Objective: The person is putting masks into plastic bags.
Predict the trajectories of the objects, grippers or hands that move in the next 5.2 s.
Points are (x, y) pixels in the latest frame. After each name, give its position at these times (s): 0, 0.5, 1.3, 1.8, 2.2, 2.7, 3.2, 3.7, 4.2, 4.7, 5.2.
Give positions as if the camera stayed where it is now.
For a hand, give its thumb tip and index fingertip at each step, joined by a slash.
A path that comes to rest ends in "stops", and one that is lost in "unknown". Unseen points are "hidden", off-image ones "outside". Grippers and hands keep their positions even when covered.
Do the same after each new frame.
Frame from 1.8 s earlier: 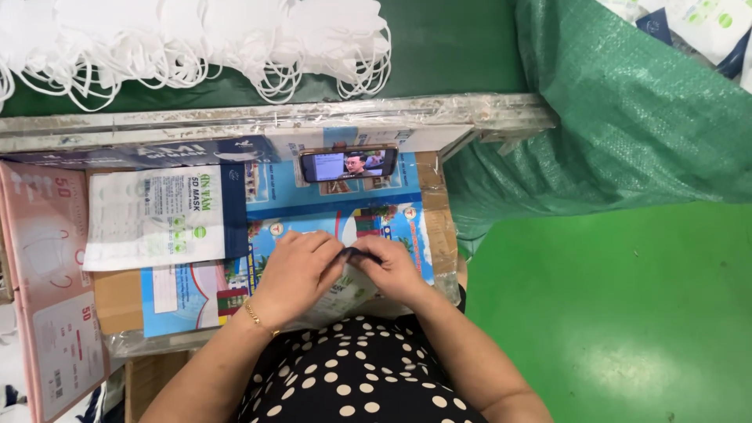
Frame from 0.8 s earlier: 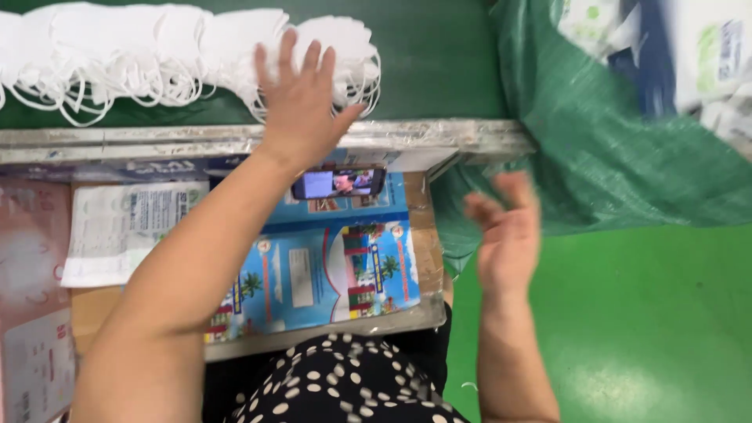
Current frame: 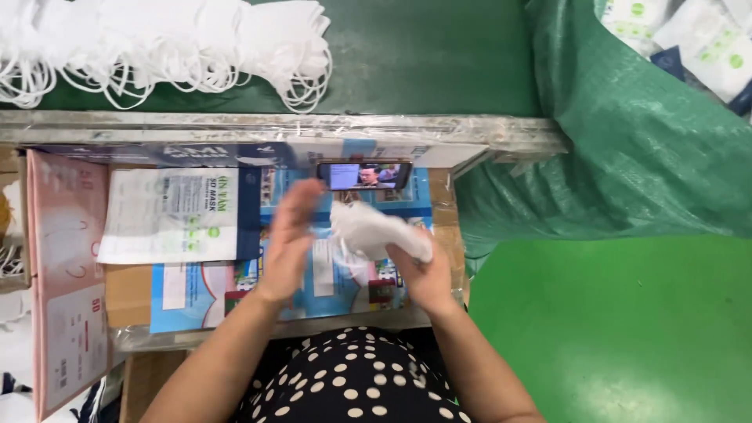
stack of white masks: (376, 233) (347, 251) (410, 317) (332, 246) (305, 259) (346, 232) (338, 243) hidden hidden hidden hidden
white and navy plastic mask bag: (180, 215) (180, 215) (180, 215) (168, 219) (235, 219) (293, 208) (302, 271) (303, 275) (328, 271) outside (736, 94)
stack of white masks: (286, 47) (286, 47) (286, 47) (286, 47) (286, 47) (286, 47) (286, 47) (286, 47) (286, 47) (372, 49) (403, 237)
left hand: (331, 246)/(330, 196) (329, 254)/(347, 221) (252, 227)/(245, 201) (256, 229)/(250, 222) (291, 230)/(281, 228) (320, 246)/(308, 247) (319, 235)/(308, 212) (323, 260)/(317, 243) (332, 246)/(321, 246) (378, 81)/(368, 46) (348, 243)/(351, 186)
right hand: (390, 254)/(396, 230) (336, 268)/(352, 231) (396, 277)/(385, 264) (359, 264)/(346, 237) (326, 270)/(327, 245) (351, 249)/(347, 231) (343, 270)/(337, 260) (342, 272)/(336, 253) (356, 263)/(357, 260) (515, 217)/(513, 194) (420, 254)/(427, 230)

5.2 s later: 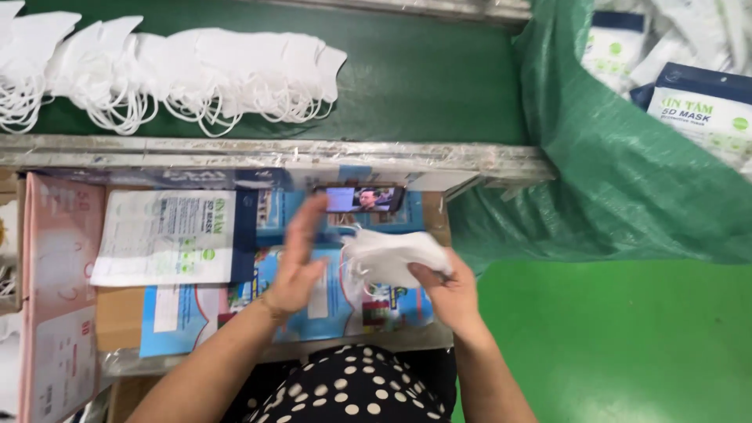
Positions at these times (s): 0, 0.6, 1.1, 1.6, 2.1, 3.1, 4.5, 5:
stack of white masks: (394, 256) (354, 262) (422, 286) (357, 266) (346, 269) hidden hidden hidden
white and navy plastic mask bag: (176, 237) (176, 237) (165, 243) (163, 251) (278, 243) (309, 313) hidden hidden
stack of white masks: (294, 73) (294, 73) (294, 73) (294, 73) (294, 73) (294, 73) (375, 239) (305, 238)
left hand: (338, 266)/(339, 210) (341, 284)/(350, 236) (248, 254)/(241, 235) (237, 241)/(224, 229) (313, 277)/(301, 277) (335, 288)/(333, 278) (353, 239)/(358, 217) (287, 236)/(300, 218)
right hand: (412, 270)/(417, 247) (341, 284)/(347, 252) (388, 272)/(382, 261) (374, 284)/(365, 255) (338, 272)/(343, 257) (349, 300)/(349, 273) (394, 262)/(393, 239) (332, 288)/(337, 225)

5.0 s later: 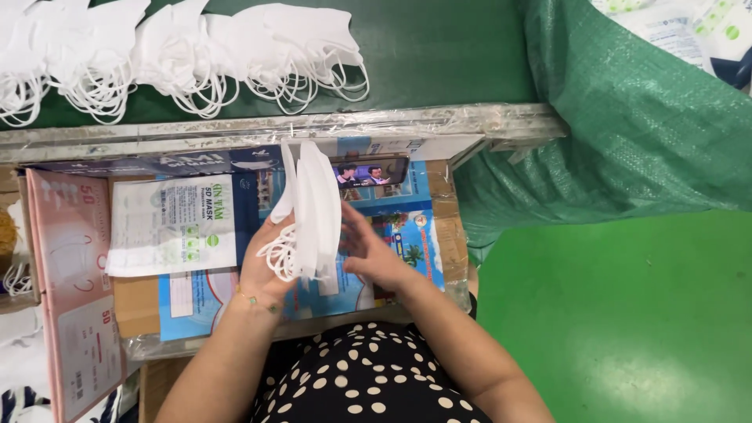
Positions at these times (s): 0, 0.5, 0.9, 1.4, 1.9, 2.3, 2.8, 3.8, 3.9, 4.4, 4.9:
stack of white masks: (311, 214) (331, 249) (338, 249) (348, 251) (420, 242) (332, 267) (341, 238) hidden hidden hidden hidden
white and navy plastic mask bag: (182, 224) (182, 224) (182, 224) (182, 224) (178, 229) (198, 240) (266, 235) (327, 290) (324, 289) (693, 55) outside
stack of white masks: (296, 49) (296, 49) (296, 49) (296, 49) (296, 49) (296, 49) (296, 49) (296, 49) (296, 49) (296, 49) (431, 63)
left hand: (293, 213)/(305, 194) (298, 240)/(304, 221) (320, 268)/(305, 213) (333, 273)/(336, 221) (258, 239)/(251, 218) (251, 224)/(241, 231) (311, 248)/(309, 247) (335, 262)/(327, 260) (333, 256)/(326, 256) (389, 100)/(365, 43) (400, 95)/(406, 70)
right hand: (342, 262)/(344, 201) (360, 225)/(342, 227) (347, 264)/(344, 236) (338, 273)/(345, 234) (403, 227)/(395, 228) (347, 283)/(341, 265) (328, 268)/(324, 252) (348, 263)/(346, 259) (352, 261)/(348, 257) (575, 174)/(546, 157) (475, 220)/(470, 196)

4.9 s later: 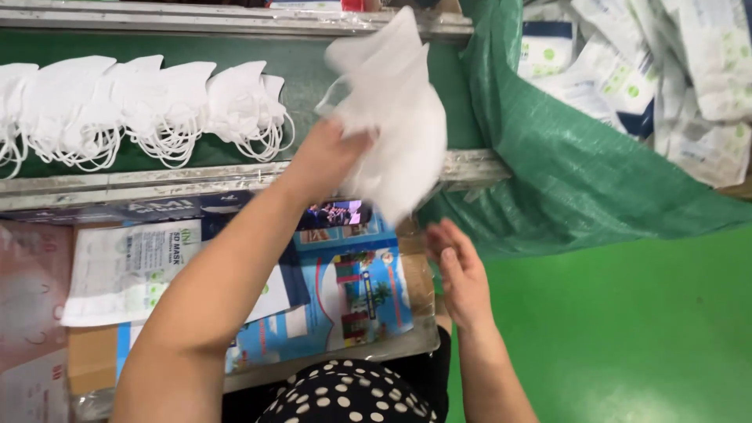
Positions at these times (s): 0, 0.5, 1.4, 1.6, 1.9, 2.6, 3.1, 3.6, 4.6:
stack of white masks: (390, 118) (304, 285) (332, 281) (330, 283) (336, 294) (320, 287) (337, 272) (314, 291) hidden
white and navy plastic mask bag: (268, 286) (268, 286) (268, 286) (268, 286) (268, 286) (217, 264) (259, 269) (268, 314) (536, 57)
left hand: (368, 142)/(373, 120) (285, 298)/(268, 247) (326, 298)/(330, 258) (327, 300)/(332, 253) (329, 305)/(335, 260) (280, 264)/(271, 261) (317, 290)/(308, 290) (303, 275)/(302, 272) (284, 138)/(242, 84)
right hand: (444, 252)/(440, 230) (352, 294)/(350, 277) (347, 298)/(353, 269) (337, 312)/(361, 253) (352, 296)/(354, 271) (351, 309)/(335, 286) (333, 278)/(334, 272) (343, 315)/(330, 310) (493, 206)/(485, 181)

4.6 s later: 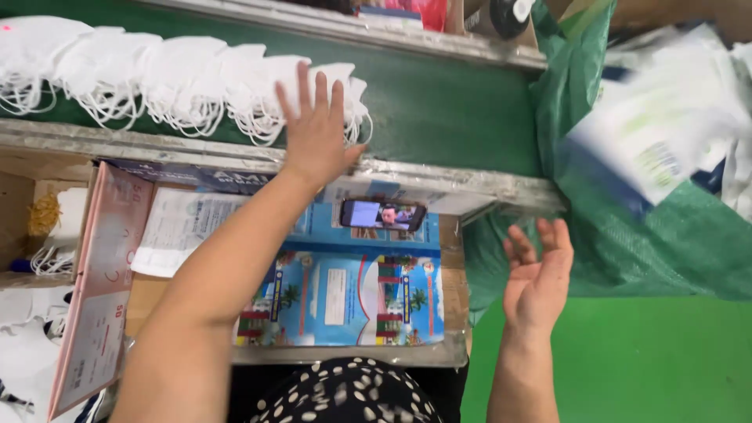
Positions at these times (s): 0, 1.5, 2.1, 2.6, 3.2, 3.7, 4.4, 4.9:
stack of white masks: (338, 100) (399, 344) (340, 322) (367, 278) hidden hidden hidden hidden
white and navy plastic mask bag: (182, 229) (212, 247) (255, 261) (311, 269) (329, 336) (348, 317) (691, 90) (639, 105)
stack of white masks: (259, 92) (259, 92) (259, 92) (259, 92) (259, 92) (259, 92) (353, 115) (392, 265)
left hand: (360, 148)/(336, 93) (279, 269)/(273, 248) (307, 263)/(295, 266) (338, 287)/(337, 281) (348, 319)/(347, 302) (369, 297)/(365, 288) (349, 130)/(341, 108) (357, 284)/(339, 226)
right hand: (549, 253)/(544, 227) (402, 328)/(392, 314) (353, 326)/(350, 296) (353, 302)/(352, 293) (359, 332)/(351, 322) (376, 303)/(373, 287) (514, 273)/(512, 252) (407, 290)/(414, 269)

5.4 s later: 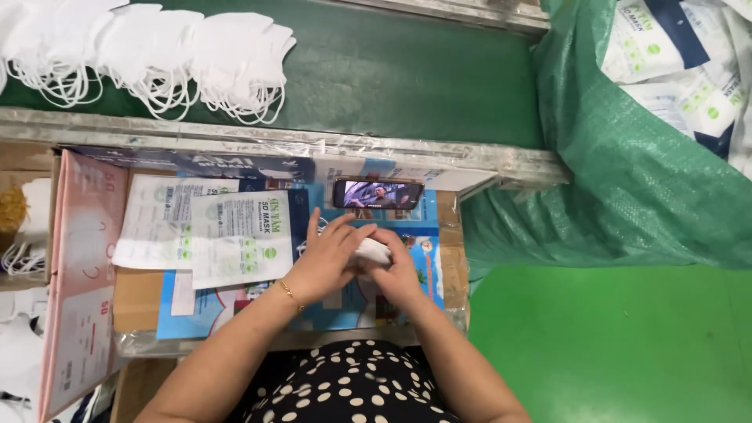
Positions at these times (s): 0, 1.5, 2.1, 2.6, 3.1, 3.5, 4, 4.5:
stack of white masks: (370, 249) (366, 249) (374, 244) (357, 267) hidden hidden hidden hidden
white and navy plastic mask bag: (249, 239) (249, 237) (309, 232) (299, 321) (316, 344) (392, 270) (718, 50) (718, 50)
stack of white masks: (241, 63) (241, 63) (241, 63) (241, 63) (241, 63) (241, 63) (397, 71) (364, 243)
left hand: (353, 263)/(369, 219) (291, 230)/(288, 223) (342, 262)/(332, 263) (337, 248)/(335, 244) (362, 275)/(354, 264) (367, 226)/(360, 207) (383, 101)/(390, 82) (349, 262)/(355, 206)
right hand: (362, 261)/(369, 230) (383, 268)/(375, 243) (362, 252)/(367, 239) (369, 284)/(363, 270) (370, 278)/(365, 268) (457, 243)/(454, 249) (483, 228)/(499, 206) (372, 271)/(382, 223)

